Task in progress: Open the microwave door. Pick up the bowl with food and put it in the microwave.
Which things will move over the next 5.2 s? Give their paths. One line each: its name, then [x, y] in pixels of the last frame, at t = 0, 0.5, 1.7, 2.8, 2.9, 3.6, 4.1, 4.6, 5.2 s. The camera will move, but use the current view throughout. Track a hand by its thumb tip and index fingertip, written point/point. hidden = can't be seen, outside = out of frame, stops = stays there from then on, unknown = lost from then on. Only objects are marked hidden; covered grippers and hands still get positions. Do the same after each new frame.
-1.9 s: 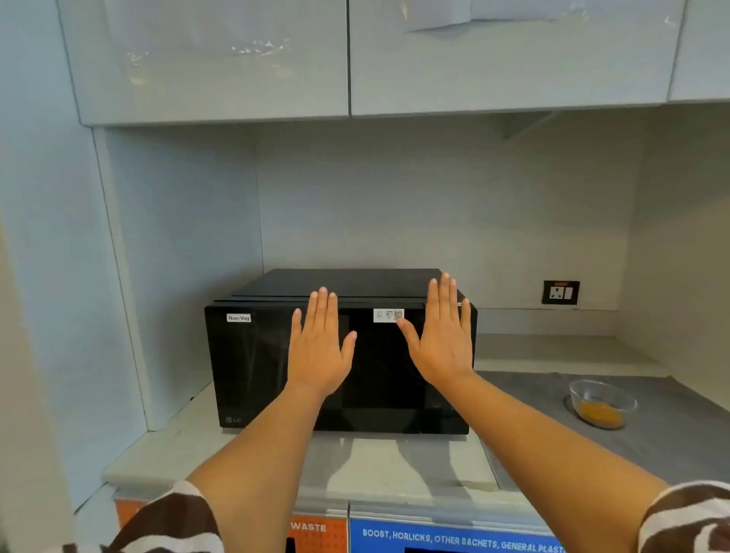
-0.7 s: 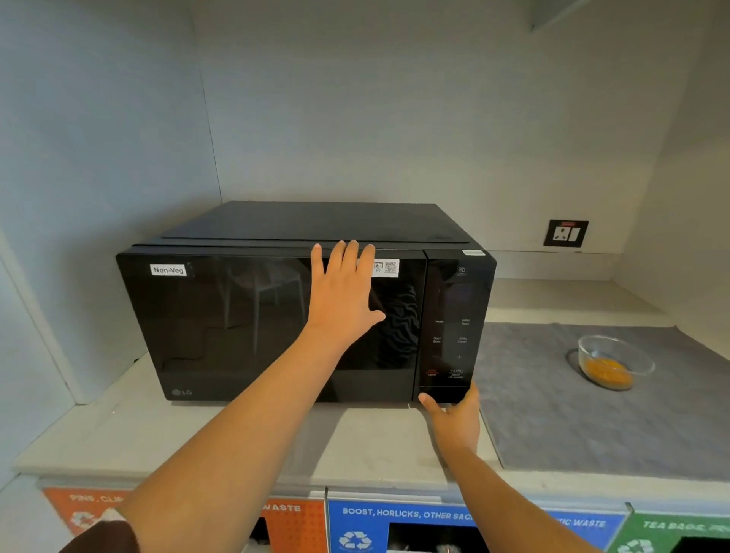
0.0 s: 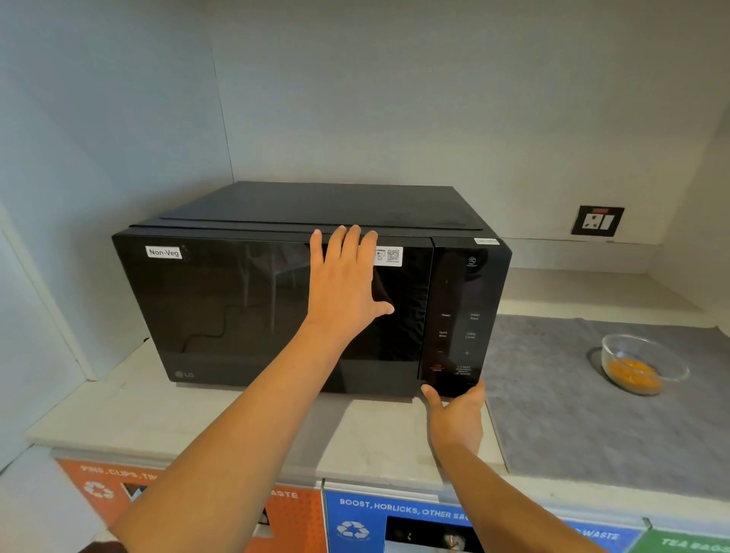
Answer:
black microwave door: [281, 315] [279, 321] [241, 389] [85, 422] [87, 419] [92, 405] [63, 387] stops
left hand: [397, 302]/[371, 230] [395, 311]/[370, 236] [354, 408]/[291, 315] outside outside outside outside [527, 512]/[515, 471] [629, 424]/[614, 409]
right hand: [425, 384]/[468, 374] [419, 383]/[466, 370] [459, 392]/[523, 389] outside outside outside outside outside outside

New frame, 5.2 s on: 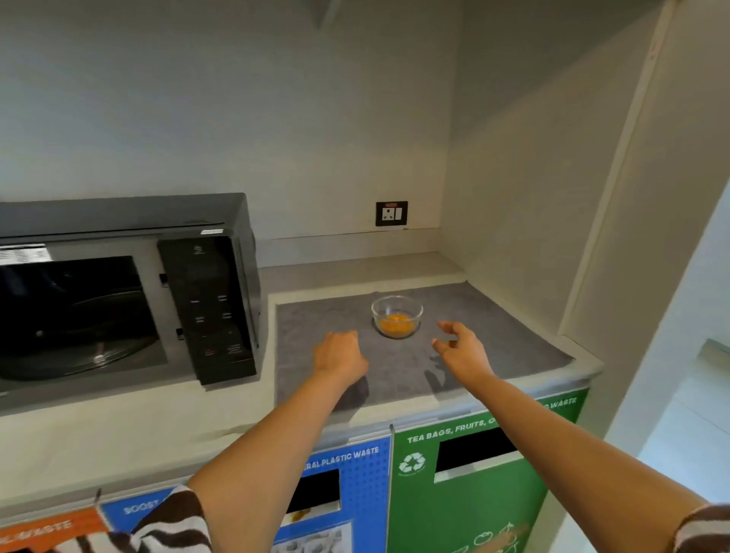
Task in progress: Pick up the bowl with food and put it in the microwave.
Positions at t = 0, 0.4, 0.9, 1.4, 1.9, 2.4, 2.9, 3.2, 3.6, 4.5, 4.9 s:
glass bowl with orange food: [397, 317] [397, 317] [396, 311] [396, 304] [383, 361] [280, 458] outside outside outside [60, 343] [81, 308]
left hand: [355, 355]/[352, 348] [359, 329]/[352, 315] [366, 324]/[359, 319] [357, 320]/[357, 314] [338, 353]/[361, 359] [223, 428]/[271, 444] outside outside outside outside/[43, 324] outside/[63, 292]
right hand: [434, 339]/[439, 323] [406, 323]/[418, 304] [388, 328]/[406, 323] [388, 324]/[407, 321] [372, 392]/[402, 383] [262, 522]/[300, 490] outside outside outside [96, 331]/[87, 332] [105, 296]/[102, 300]

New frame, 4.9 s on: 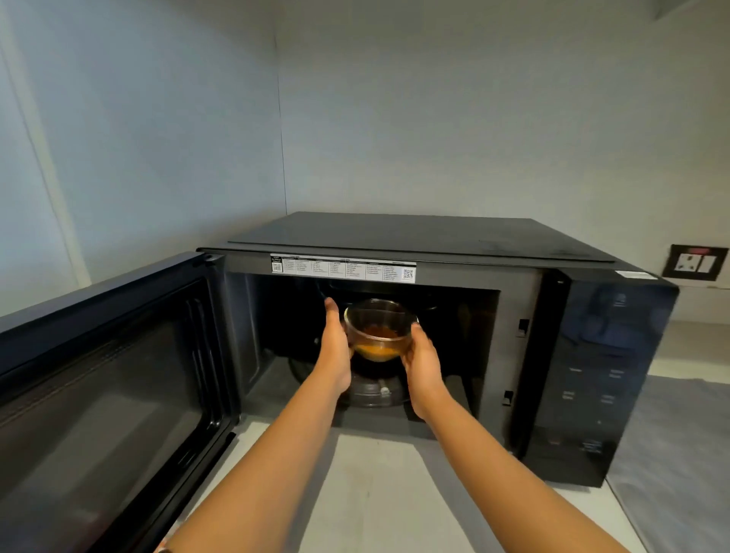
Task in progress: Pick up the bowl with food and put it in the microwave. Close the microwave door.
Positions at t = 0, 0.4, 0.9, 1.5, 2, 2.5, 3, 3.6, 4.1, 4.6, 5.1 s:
black microwave door: [97, 416] [97, 416] [97, 416] [97, 416] [97, 416] [97, 416] [97, 416] [207, 496] [332, 411] [356, 361] [357, 356]
glass bowl with orange food: [379, 331] [372, 325] [370, 328] [370, 328] [369, 329] [363, 340] [363, 340] [363, 340] hidden hidden hidden
left hand: [329, 297]/[361, 309] [329, 292]/[349, 308] [327, 296]/[346, 310] [328, 301]/[350, 312] [325, 300]/[334, 311] [331, 328]/[329, 321] [55, 360]/outside unknown
right hand: [410, 325]/[395, 325] [398, 319]/[390, 318] [390, 320]/[396, 322] [387, 324]/[390, 321] [398, 318]/[412, 312] [387, 352]/[385, 336] [367, 398]/[359, 353] unknown

